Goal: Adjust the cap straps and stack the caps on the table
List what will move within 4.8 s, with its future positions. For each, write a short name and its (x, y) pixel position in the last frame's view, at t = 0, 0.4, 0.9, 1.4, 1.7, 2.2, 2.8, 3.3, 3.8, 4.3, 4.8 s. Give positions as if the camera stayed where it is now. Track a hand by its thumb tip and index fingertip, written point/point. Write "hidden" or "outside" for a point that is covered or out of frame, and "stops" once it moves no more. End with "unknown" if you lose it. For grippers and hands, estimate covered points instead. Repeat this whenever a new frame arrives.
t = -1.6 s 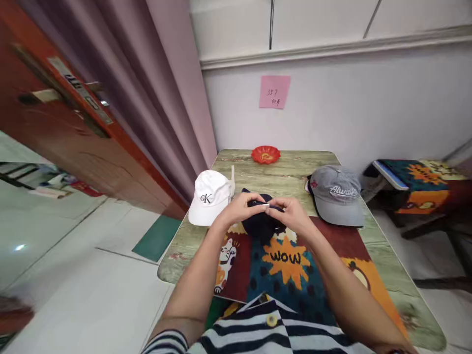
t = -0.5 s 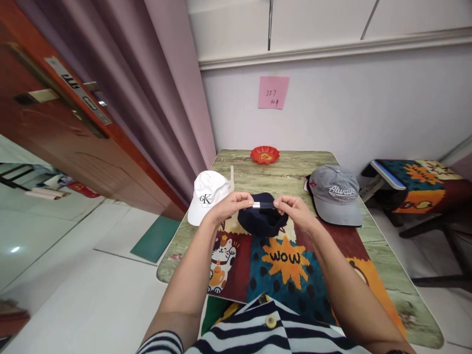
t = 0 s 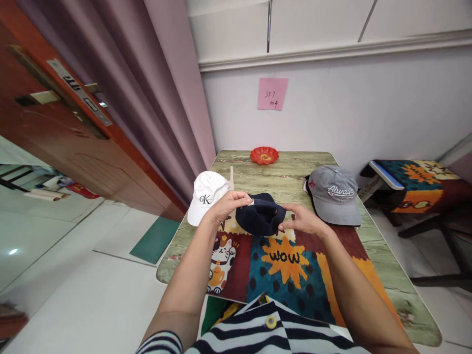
navy blue cap: (260, 214) (274, 211) (263, 218) (266, 207) (331, 162) (337, 184) (335, 188) (335, 189) (337, 196) stops
white CK cap: (208, 197) (208, 197) (208, 197) (208, 197) (208, 197) (208, 197) (208, 197) (208, 197) (210, 202) (210, 201) (235, 202)
left hand: (254, 201)/(250, 207) (237, 175)/(246, 179) (235, 190)/(251, 186) (236, 194)/(258, 195) (262, 212)/(268, 218) (263, 220)/(263, 222) (262, 225)/(263, 223) (264, 229)/(264, 228) (207, 188)/(199, 186) (200, 187)/(201, 189) (228, 185)/(226, 189)
right hand: (278, 227)/(275, 214) (300, 193)/(289, 189) (289, 191)/(280, 195) (292, 219)/(289, 212) (353, 184)/(351, 177) (357, 203)/(358, 202) (354, 208)/(363, 210) (324, 203)/(357, 199) (311, 225)/(325, 213) (304, 225)/(311, 215) (285, 202)/(269, 203)

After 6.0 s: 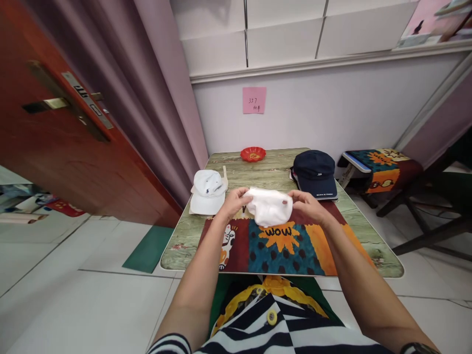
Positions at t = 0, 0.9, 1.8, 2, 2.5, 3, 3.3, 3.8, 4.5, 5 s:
left hand: (255, 198)/(254, 196) (264, 207)/(264, 198) (258, 204)/(257, 198) (259, 204)/(259, 199) (262, 206)/(258, 199) (265, 209)/(262, 204) (262, 207)/(258, 204) (264, 207)/(260, 207) (258, 202)/(255, 201) (266, 210)/(264, 212)
right hand: (289, 204)/(284, 200) (284, 198)/(283, 201) (267, 198)/(269, 207) (268, 199)/(270, 208) (268, 203)/(267, 207) (269, 206)/(269, 211) (268, 206)/(269, 208) (269, 208)/(269, 208) (286, 194)/(276, 198) (289, 201)/(282, 205)

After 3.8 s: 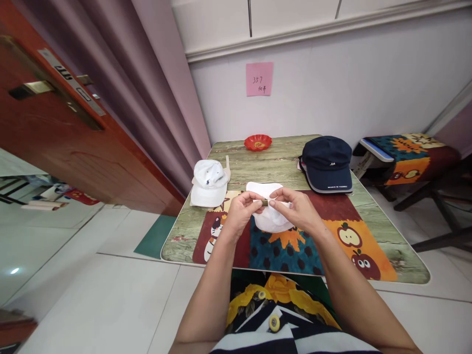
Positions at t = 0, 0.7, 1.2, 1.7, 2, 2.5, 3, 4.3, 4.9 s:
white CK cap: (269, 207) (273, 208) (272, 208) (272, 208) (271, 208) (275, 206) (259, 187) (330, 157) (327, 158)
left hand: (265, 201)/(262, 201) (258, 195)/(256, 194) (268, 205)/(266, 206) (255, 191)/(259, 191) (250, 202)/(255, 197) (243, 181)/(258, 180) (230, 178)/(240, 172) (260, 202)/(261, 202) (261, 205)/(263, 205)
right hand: (272, 202)/(272, 202) (291, 187)/(281, 191) (295, 195)/(287, 199) unknown

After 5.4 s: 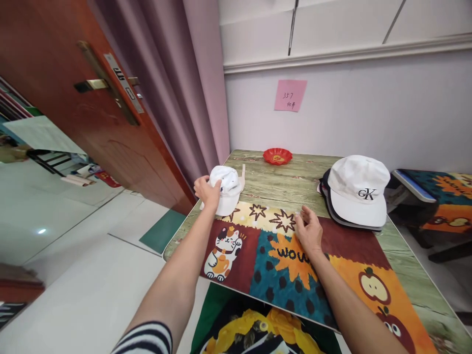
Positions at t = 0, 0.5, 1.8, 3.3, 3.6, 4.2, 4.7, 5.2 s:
white polo-logo cap: (223, 190) (228, 181) (273, 221) stops
left hand: (220, 183)/(212, 180) (225, 171)/(223, 173) unknown
right hand: (296, 216)/(301, 208) (296, 216)/(298, 210) (298, 217)/(301, 228) (287, 218)/(285, 220) (289, 220)/(289, 227) (287, 221)/(287, 230) stops

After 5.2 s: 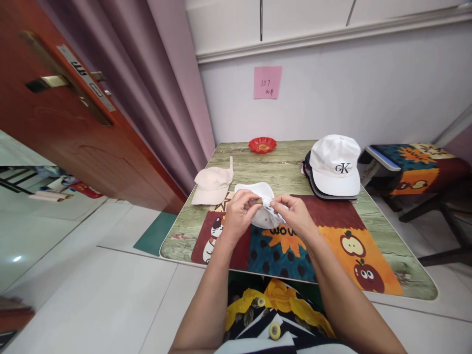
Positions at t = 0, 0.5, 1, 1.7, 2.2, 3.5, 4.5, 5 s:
right hand: (271, 203)/(272, 210) (268, 205)/(268, 209) (267, 206)/(266, 209) (267, 204)/(264, 203) (267, 205)/(266, 204) (276, 208)/(275, 210) stops

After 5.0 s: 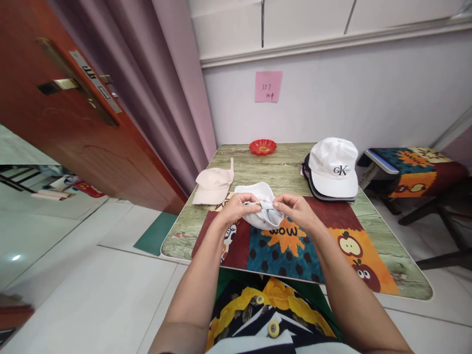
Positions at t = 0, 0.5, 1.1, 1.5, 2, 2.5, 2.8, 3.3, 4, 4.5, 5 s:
white polo-logo cap: (261, 206) (261, 207) (269, 197) (270, 214) (294, 158) (332, 165) stops
left hand: (263, 209)/(259, 207) (243, 208)/(247, 200) (242, 187)/(245, 184) (243, 192)/(253, 186) (250, 187)/(261, 189) (259, 205)/(259, 207) (259, 204)/(259, 206) (260, 202)/(260, 206) (261, 202)/(262, 206) (263, 205)/(263, 209) (219, 171)/(207, 168)
right hand: (273, 205)/(274, 209) (292, 202)/(283, 190) (296, 183)/(291, 180) (296, 196)/(289, 190) (316, 169)/(316, 158) (342, 188)/(346, 182) (341, 194)/(341, 196) (327, 157)/(346, 137) (318, 159)/(327, 156) (317, 162)/(326, 158) (315, 162)/(329, 154)

